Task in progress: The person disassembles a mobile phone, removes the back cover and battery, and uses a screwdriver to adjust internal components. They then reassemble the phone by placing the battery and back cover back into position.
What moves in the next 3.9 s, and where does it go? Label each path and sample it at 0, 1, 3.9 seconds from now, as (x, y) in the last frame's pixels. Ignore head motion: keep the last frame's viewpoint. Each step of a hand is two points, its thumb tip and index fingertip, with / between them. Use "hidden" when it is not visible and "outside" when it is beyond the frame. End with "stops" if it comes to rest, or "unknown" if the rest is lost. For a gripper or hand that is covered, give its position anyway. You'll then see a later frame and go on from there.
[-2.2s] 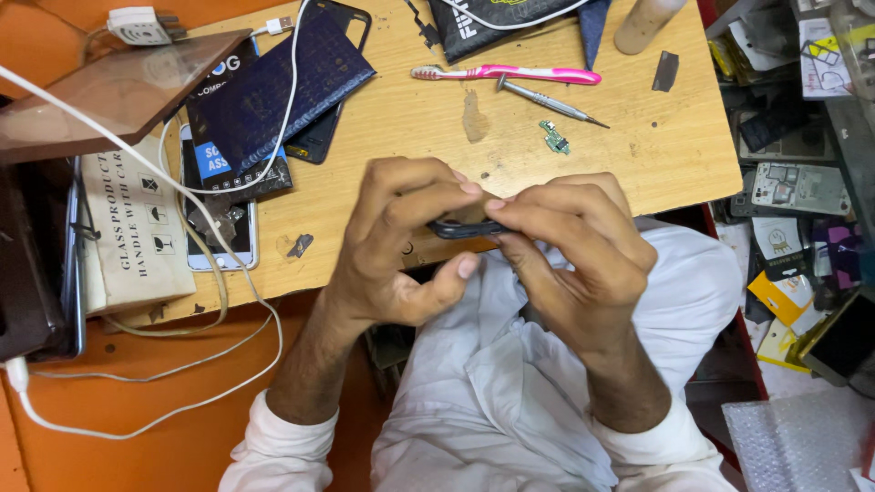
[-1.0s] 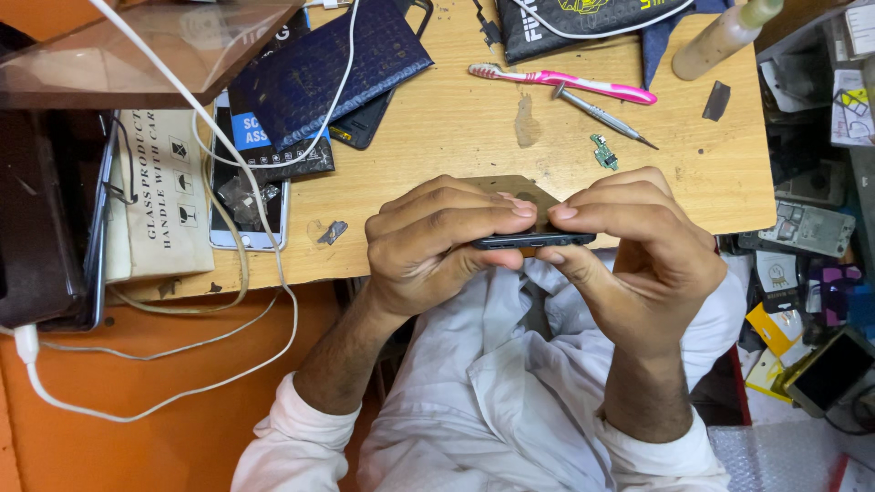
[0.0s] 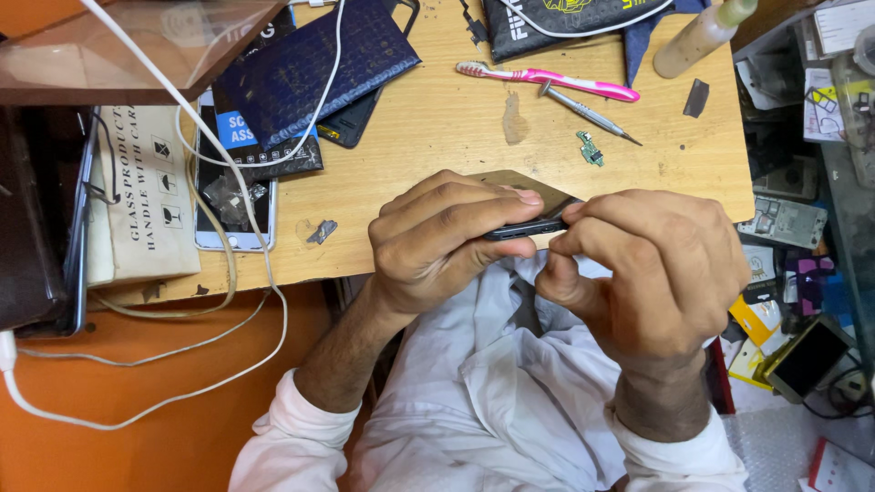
black smartphone: (525, 212) (520, 195) (506, 184)
left hand: (535, 252)/(528, 204) (515, 218)/(486, 183) (497, 208)/(477, 162)
right hand: (533, 236)/(573, 235) (621, 150)/(628, 130) unknown

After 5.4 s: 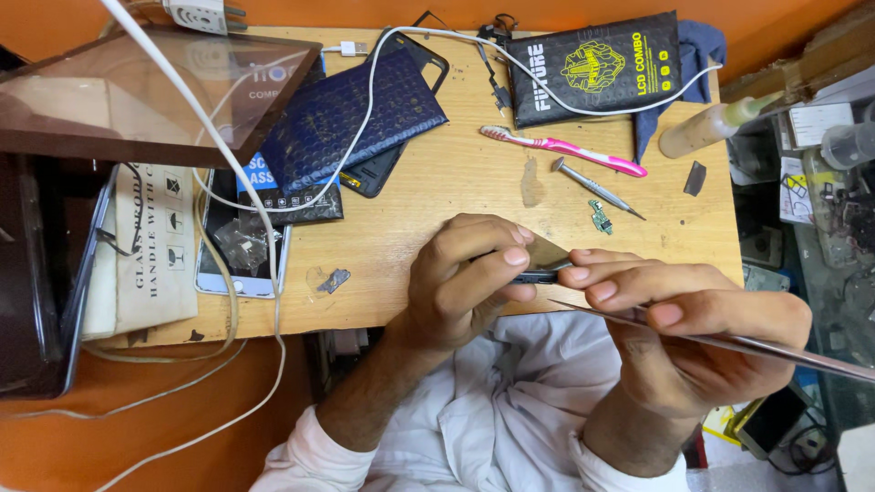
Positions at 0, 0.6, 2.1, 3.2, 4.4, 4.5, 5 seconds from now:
black smartphone: (539, 261) (540, 262) (523, 217) (522, 225) (533, 228) stops
metal tweezers: (718, 340) (717, 315) (729, 215) (720, 256) (711, 274) (712, 278) (707, 270)
left hand: (541, 285)/(515, 256) (543, 285)/(528, 255) (524, 234)/(518, 230) (529, 236)/(513, 238) (526, 245)/(517, 239) stops
right hand: (614, 296)/(694, 299) (607, 290)/(681, 281) (608, 203)/(676, 193) (604, 230)/(659, 221) (654, 249)/(707, 248) (654, 257)/(717, 246) (638, 245)/(706, 247)

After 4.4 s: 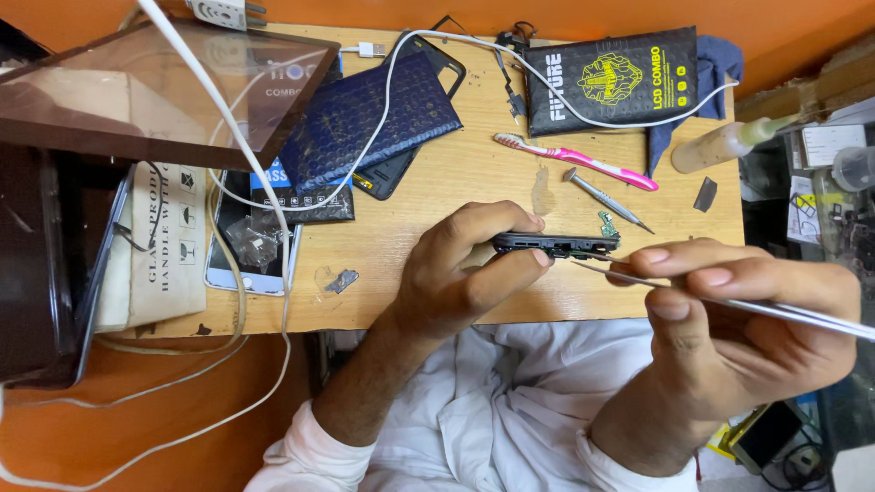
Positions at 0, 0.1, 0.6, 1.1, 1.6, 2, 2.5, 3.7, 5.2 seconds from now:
metal tweezers: (731, 302) (732, 306) (727, 297) (724, 287) (722, 273) (723, 276) (723, 281) (724, 257) (664, 328)
left hand: (543, 260)/(539, 255) (544, 260)/(538, 255) (543, 260)/(536, 255) (543, 261)/(536, 256) (545, 260)/(538, 262) (544, 260)/(538, 262) (541, 260)/(535, 265) (545, 259)/(546, 267) (535, 259)/(519, 223)
right hand: (676, 274)/(728, 276) (676, 282)/(738, 274) (658, 268)/(726, 274) (664, 258)/(718, 269) (667, 255)/(711, 260) (673, 259)/(721, 264) (668, 267)/(713, 267) (663, 247)/(699, 261) (560, 253)/(614, 245)

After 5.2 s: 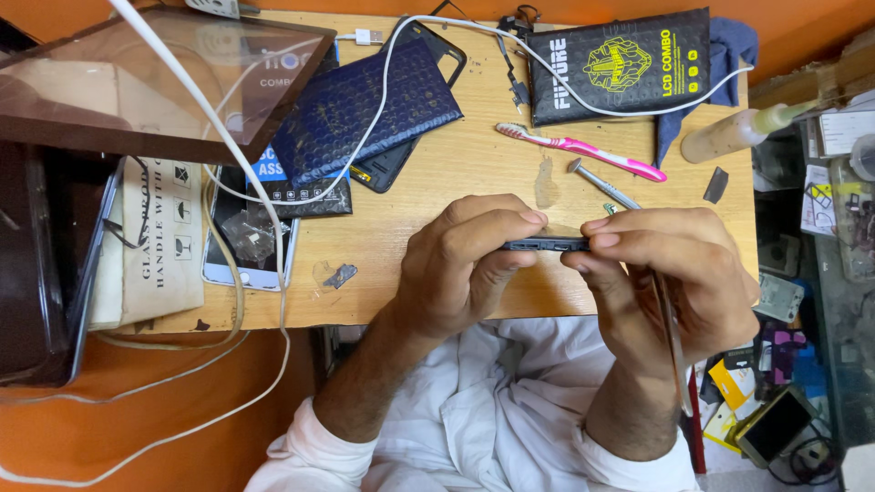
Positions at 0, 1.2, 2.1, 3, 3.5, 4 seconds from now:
black smartphone: (550, 242) (552, 223) (555, 223) (556, 224) (553, 225) (548, 227)
metal tweezers: (670, 328) (630, 335) (607, 346) (723, 296) (679, 335) (645, 299)
left hand: (535, 254)/(518, 217) (537, 233)/(525, 238) (544, 234)/(538, 233) (541, 232)/(534, 232) (531, 225)/(531, 235) (531, 232)/(522, 233)
right hand: (561, 249)/(618, 240) (572, 226)/(610, 217) (555, 245)/(584, 241) (653, 210)/(670, 203) (616, 251)/(667, 226) (586, 233)/(637, 222)

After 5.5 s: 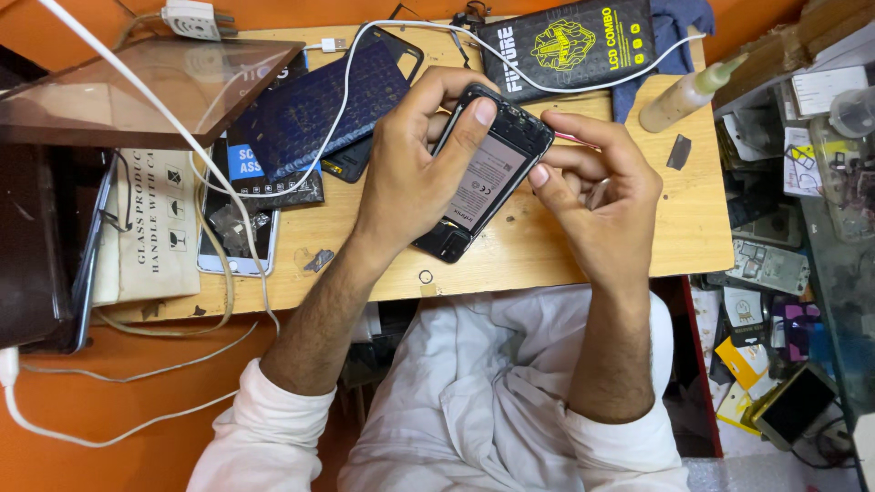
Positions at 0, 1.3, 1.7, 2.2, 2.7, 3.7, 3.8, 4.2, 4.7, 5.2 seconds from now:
black smartphone: (485, 172) (481, 181) (483, 182) (480, 182) (481, 179) (484, 185) (481, 182) (477, 180) (472, 179) (478, 214)
metal tweezers: (596, 194) (575, 197) (578, 207) (567, 214) (575, 205) (586, 217) (590, 220) (571, 220) (534, 223) (590, 200)
left hand: (489, 104)/(491, 90) (496, 120)/(478, 111) (495, 123)/(477, 111) (489, 120)/(474, 110) (490, 118)/(474, 109) (494, 128)/(471, 115) (493, 127)/(470, 114) (482, 118)/(466, 114) (477, 114)/(466, 108) (523, 159)/(511, 135)
right hand: (537, 170)/(556, 119) (534, 160)/(549, 135) (532, 159)/(551, 140) (518, 179)/(548, 133) (516, 172)/(546, 125) (534, 162)/(546, 144) (529, 164)/(546, 141) (506, 185)/(542, 128) (489, 227)/(527, 119) (533, 188)/(539, 161)

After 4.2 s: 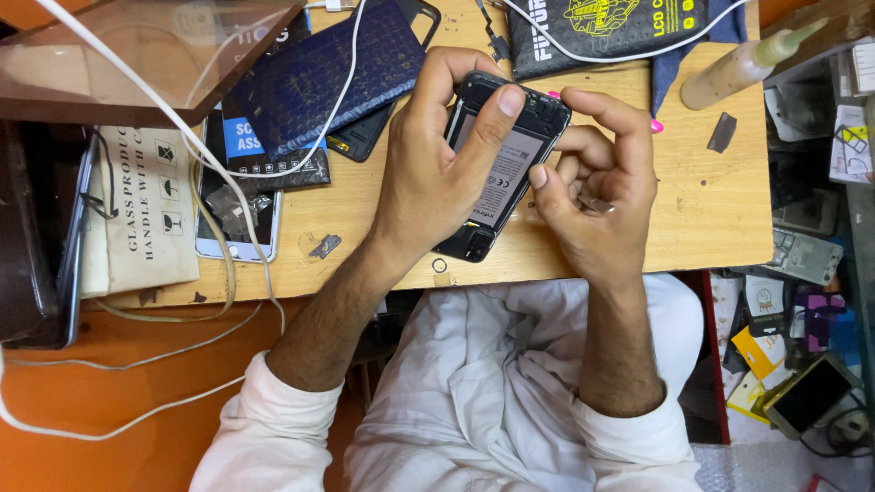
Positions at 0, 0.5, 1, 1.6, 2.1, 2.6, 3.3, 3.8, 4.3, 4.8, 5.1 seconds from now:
black smartphone: (502, 167) (496, 165) (499, 203) (495, 199) (479, 198) (459, 201) (457, 194) (441, 185) (442, 191) (444, 198) (445, 198)
metal tweezers: (596, 206) (555, 209) (618, 185) (575, 180) (648, 134) (597, 116) (675, 144) stops
silver precision screwdriver: hidden (613, 145) (613, 145) (613, 145) (613, 145) (613, 145) outside outside (576, 15) (590, 107) (583, 109)
left hand: (513, 96)/(493, 90) (507, 91)/(492, 83) (555, 143)/(541, 114) (545, 245)/(545, 160) (511, 236)/(538, 174) (544, 224)/(535, 188) (536, 230)/(525, 191) (521, 219)/(513, 182) (522, 215)/(505, 179) (523, 217)/(512, 187) (525, 218)/(509, 192)
right hand: (533, 172)/(578, 107) (511, 217)/(562, 96) (563, 175)/(571, 144) (553, 186)/(562, 180) (644, 145)/(657, 127) (620, 142)/(619, 130) (566, 7)/outside outside (561, 40)/outside (560, 127)/(677, 30) (550, 130)/(661, 35)

